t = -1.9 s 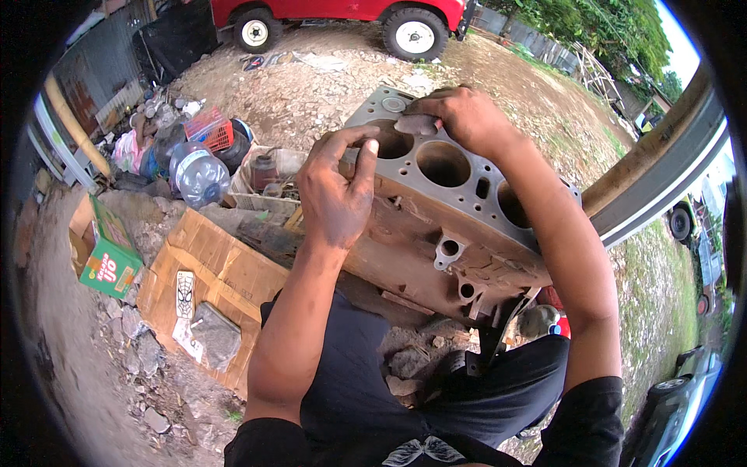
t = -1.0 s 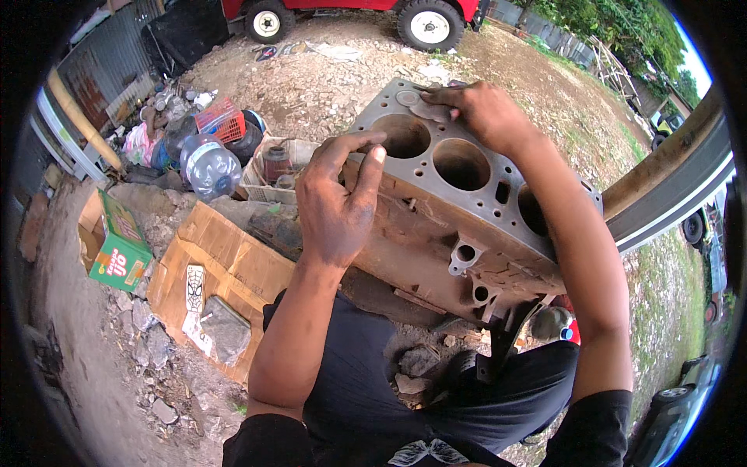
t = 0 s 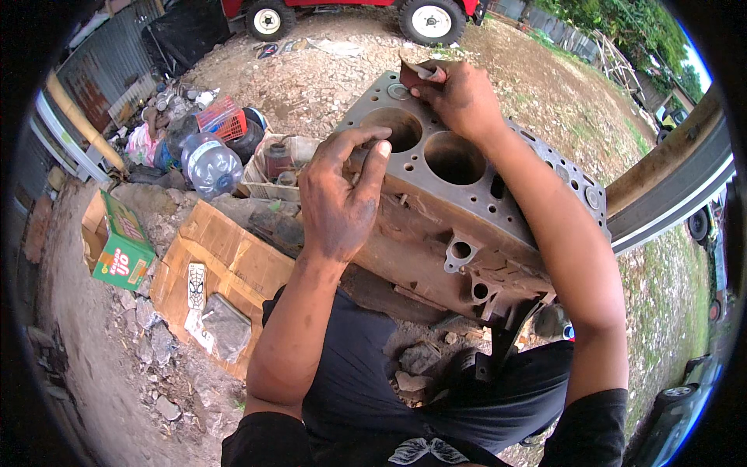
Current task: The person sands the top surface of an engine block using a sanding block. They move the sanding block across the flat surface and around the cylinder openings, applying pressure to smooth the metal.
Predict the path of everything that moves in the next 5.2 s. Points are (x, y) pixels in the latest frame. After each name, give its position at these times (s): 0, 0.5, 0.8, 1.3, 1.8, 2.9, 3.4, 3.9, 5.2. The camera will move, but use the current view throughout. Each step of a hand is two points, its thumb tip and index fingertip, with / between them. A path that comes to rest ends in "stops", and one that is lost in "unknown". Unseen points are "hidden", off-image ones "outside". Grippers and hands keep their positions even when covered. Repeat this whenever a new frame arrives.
reddish-brown piece of sandpaper: (420, 76) (430, 65) (431, 64) (428, 61) (426, 63) (396, 83) (398, 86) (404, 81) (397, 73)
left hand: (386, 144)/(384, 135) (381, 144)/(382, 135) (386, 141)/(388, 133) (386, 140)/(389, 132) (382, 141)/(387, 133) (384, 97)/(378, 79) (385, 100)/(378, 82) (388, 97)/(380, 82) (387, 95)/(375, 78)
right hand: (417, 88)/(426, 84) (413, 93)/(441, 83) (415, 92)/(438, 87) (416, 94)/(436, 86) (414, 87)/(433, 76) (418, 95)/(402, 79) (418, 97)/(409, 80) (422, 95)/(414, 78) (407, 96)/(404, 65)

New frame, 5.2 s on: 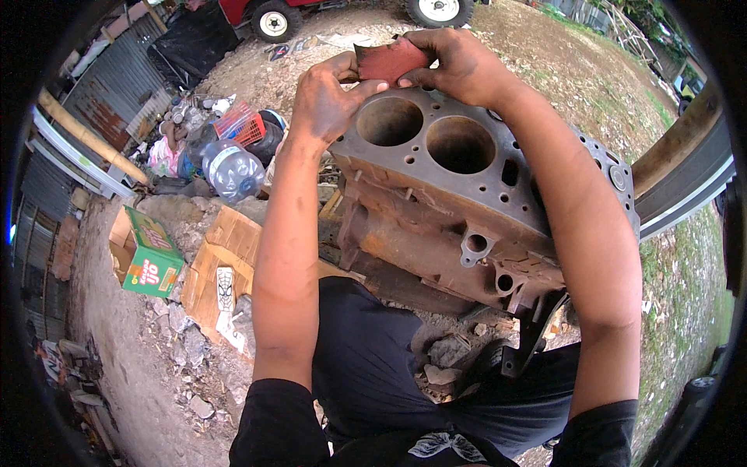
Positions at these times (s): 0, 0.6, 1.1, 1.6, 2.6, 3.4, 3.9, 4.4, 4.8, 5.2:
reddish-brown piece of sandpaper: (391, 61) (373, 70) (356, 77) (358, 74) (380, 70) (411, 61) (414, 74) (415, 66) (420, 64) (420, 75)
left hand: (384, 85)/(370, 70) (363, 88)/(349, 66) (348, 89)/(335, 72) (349, 93)/(331, 76) (368, 91)/(345, 83) (399, 77)/(372, 82) (396, 80)/(383, 75) (395, 76)/(381, 74) (403, 84)/(390, 82) (408, 85)/(392, 90)
right hand: (405, 84)/(397, 52) (406, 86)/(386, 60) (385, 89)/(376, 69) (396, 87)/(383, 65) (417, 77)/(412, 58) (428, 63)/(427, 49) (433, 72)/(432, 61) (439, 69)/(428, 52) (460, 32)/(465, 16) (467, 29)/(477, 19)

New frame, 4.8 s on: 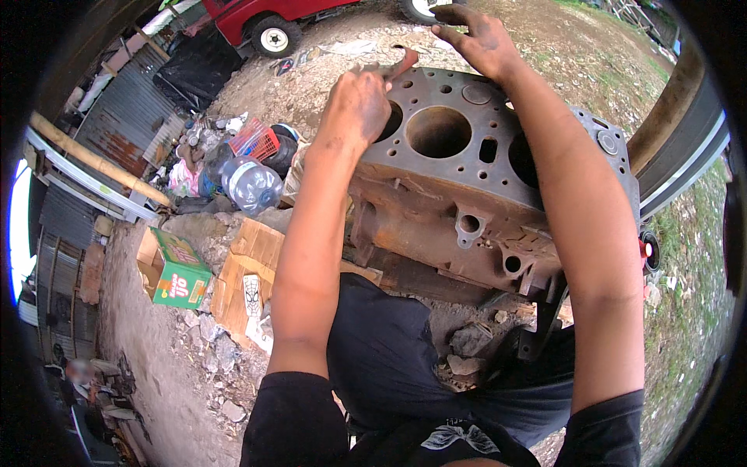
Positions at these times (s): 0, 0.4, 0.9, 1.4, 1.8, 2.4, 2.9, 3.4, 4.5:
reddish-brown piece of sandpaper: (400, 65) (401, 76) (401, 67) (398, 59) (408, 67) (408, 73) (402, 62) (316, 69) (369, 78)
left hand: (387, 87)/(377, 87) (391, 86)/(380, 93) (381, 91)/(381, 89) (387, 82)/(374, 87) (389, 85)/(409, 62) (392, 93)/(404, 73) (382, 92)/(394, 72) (335, 87)/(322, 110) (362, 102)/(367, 102)
right hand: (431, 29)/(437, 12) (439, 25)/(450, 12) (433, 20)/(445, 15) (431, 16)/(442, 15) (430, 17)/(441, 15) (428, 17)/(440, 17) (425, 17)/(437, 19) (414, 24)/(432, 19) (412, 33)/(433, 22)

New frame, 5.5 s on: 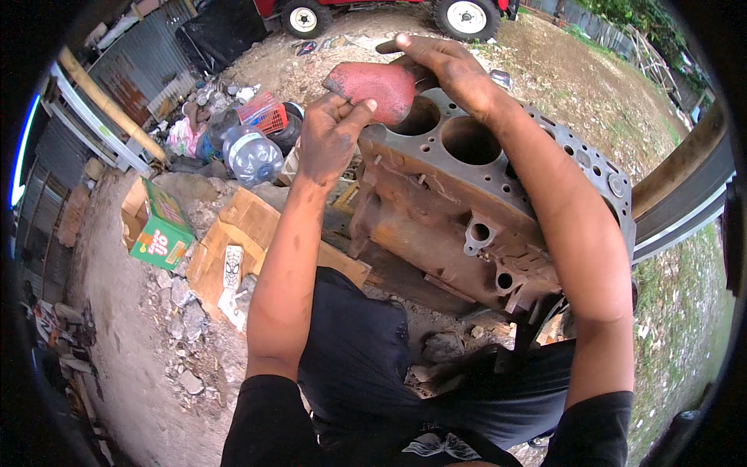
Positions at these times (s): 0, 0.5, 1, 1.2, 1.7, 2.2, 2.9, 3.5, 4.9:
reddish-brown piece of sandpaper: (373, 91) (406, 61) (377, 93) (384, 98) (369, 138) (500, 168) (504, 177) (495, 191) (588, 156)
left hand: (366, 104)/(370, 109) (378, 80)/(368, 67) (330, 85)/(339, 76) (326, 82)/(335, 72) (310, 88)/(320, 77) (342, 95)/(353, 86) (477, 168)/(471, 141) (474, 158)/(471, 129) (457, 140)/(456, 124)
right hand: (395, 47)/(387, 52) (404, 68)/(404, 60) (399, 102)/(397, 95) (399, 107)/(400, 102) (393, 140)/(391, 129) (494, 171)/(493, 143) (522, 187)/(530, 145) (527, 185)/(538, 157) (578, 165)/(575, 134)

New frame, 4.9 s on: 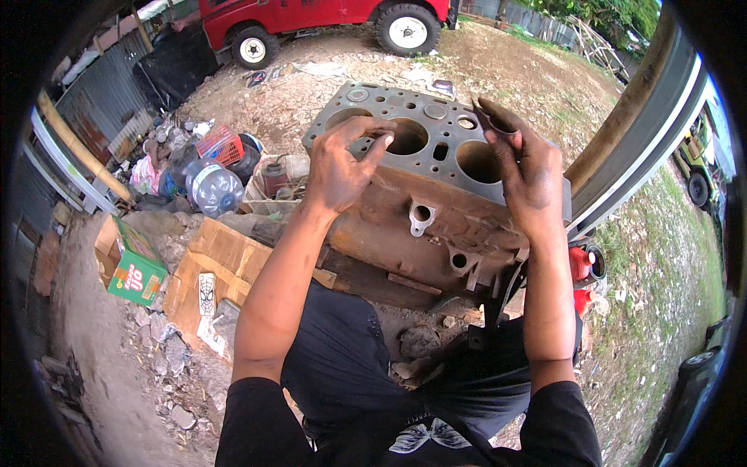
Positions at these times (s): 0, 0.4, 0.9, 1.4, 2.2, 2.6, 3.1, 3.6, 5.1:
reddish-brown piece of sandpaper: (500, 126) (476, 130) (359, 158) (358, 137) hidden hidden hidden hidden hidden
left hand: (387, 137)/(385, 124) (330, 117)/(336, 108) (309, 120)/(315, 111) (309, 124)/(320, 115) (319, 115)/(327, 109) (321, 117)/(328, 112) (325, 116)/(332, 110) (330, 117)/(334, 111) (314, 118)/(319, 112)
right hand: (492, 135)/(485, 111) (472, 142)/(454, 110) (353, 205)/(365, 138) (347, 214)/(364, 128) (352, 184)/(403, 164) (349, 180)/(395, 157) (344, 161)/(389, 153) (334, 132)/(375, 140) (338, 125)/(382, 135)

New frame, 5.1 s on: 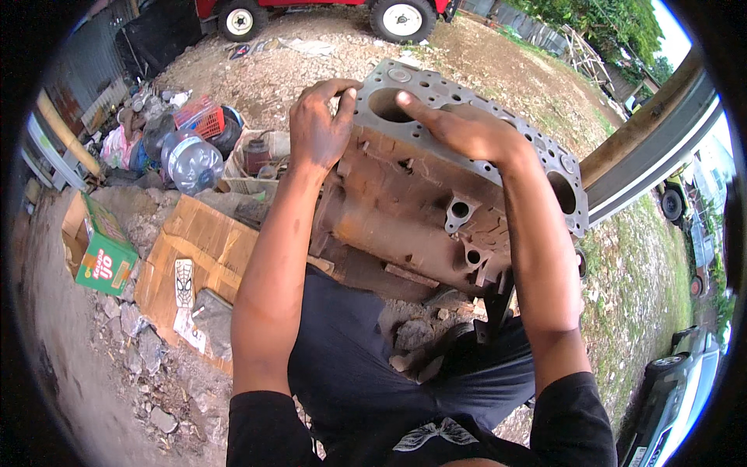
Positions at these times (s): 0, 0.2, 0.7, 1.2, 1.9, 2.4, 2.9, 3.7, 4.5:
reddish-brown piece of sandpaper: hidden (439, 133) (434, 118) (527, 125) (502, 112) (464, 122) (433, 131) (484, 93) (440, 130)
left hand: (350, 92)/(355, 86) (349, 93)/(355, 88) (349, 93)/(349, 86) (381, 95)/(383, 89) (505, 118)/(494, 99) (401, 131)/(422, 122) (448, 138)/(406, 135) (471, 72)/(480, 70) (385, 65)/(386, 55)
right hand: (393, 105)/(417, 122) (389, 101)/(416, 125) (410, 128)/(431, 135) (556, 116)/(531, 114) (554, 141)/(533, 112) (600, 137)/(568, 120) (592, 143)/(565, 133) (496, 106)/(493, 82) (417, 110)/(434, 133)

